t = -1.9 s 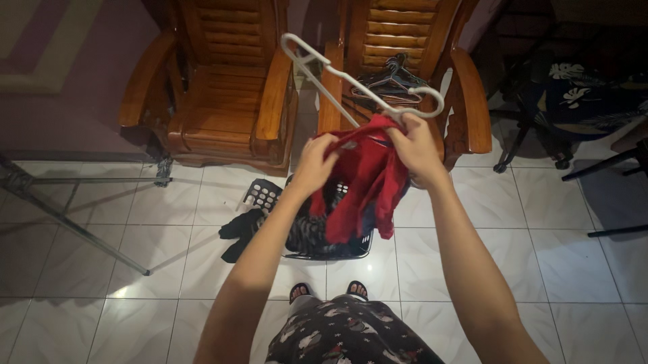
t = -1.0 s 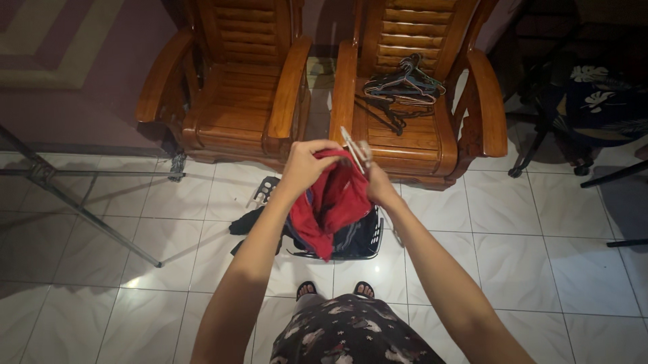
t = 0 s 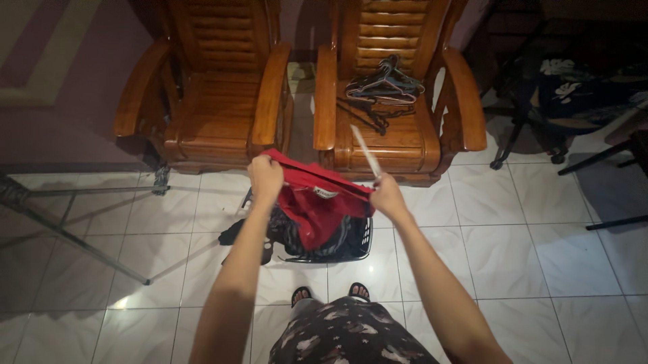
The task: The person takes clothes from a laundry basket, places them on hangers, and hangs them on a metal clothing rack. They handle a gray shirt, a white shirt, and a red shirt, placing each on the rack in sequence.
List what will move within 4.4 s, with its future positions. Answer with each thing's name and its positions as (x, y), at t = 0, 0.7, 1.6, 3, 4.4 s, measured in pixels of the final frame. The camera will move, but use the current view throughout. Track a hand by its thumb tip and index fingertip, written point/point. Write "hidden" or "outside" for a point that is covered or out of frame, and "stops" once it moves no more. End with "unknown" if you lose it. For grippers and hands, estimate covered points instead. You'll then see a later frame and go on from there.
red shirt with navy sleeves: (317, 204) (334, 218) (278, 194) (305, 193) (306, 184)
white plastic hanger: (373, 165) (372, 170) (336, 156) (282, 147) (290, 125)
left hand: (277, 163)/(279, 171) (296, 192)/(302, 186) (320, 171)/(312, 164) (270, 154)/(264, 152) (240, 147)/(228, 153)
right hand: (377, 189)/(375, 177) (384, 195)/(383, 184) (328, 166)/(324, 164) (369, 165)/(370, 160) (415, 141)/(408, 135)

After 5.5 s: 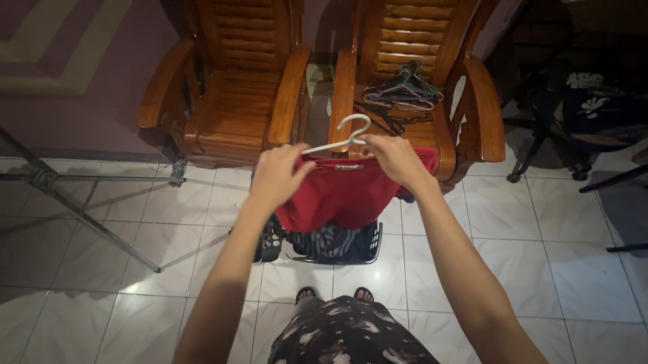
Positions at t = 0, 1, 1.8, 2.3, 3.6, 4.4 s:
red shirt with navy sleeves: (342, 192) (286, 247) outside outside outside outside
white plastic hanger: (349, 141) (258, 209) outside outside outside outside
left hand: (311, 163)/(304, 149) (237, 238)/(232, 241) outside outside outside outside
right hand: (368, 147)/(358, 136) (280, 202)/(273, 196) (29, 295)/(27, 292) outside outside outside

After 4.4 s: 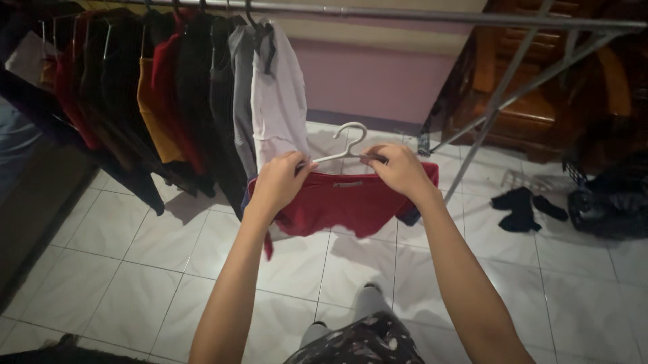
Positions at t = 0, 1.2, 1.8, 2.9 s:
red shirt with navy sleeves: (344, 204) (292, 141) (280, 91) (291, 64)
white plastic hanger: (346, 154) (295, 56) (291, 14) (287, 5)
left hand: (313, 164)/(304, 166) (293, 78)/(295, 66) (285, 34)/(289, 23) (276, 5)/outside
right hand: (367, 160)/(363, 155) (301, 82)/(298, 70) (294, 38)/(295, 31) outside

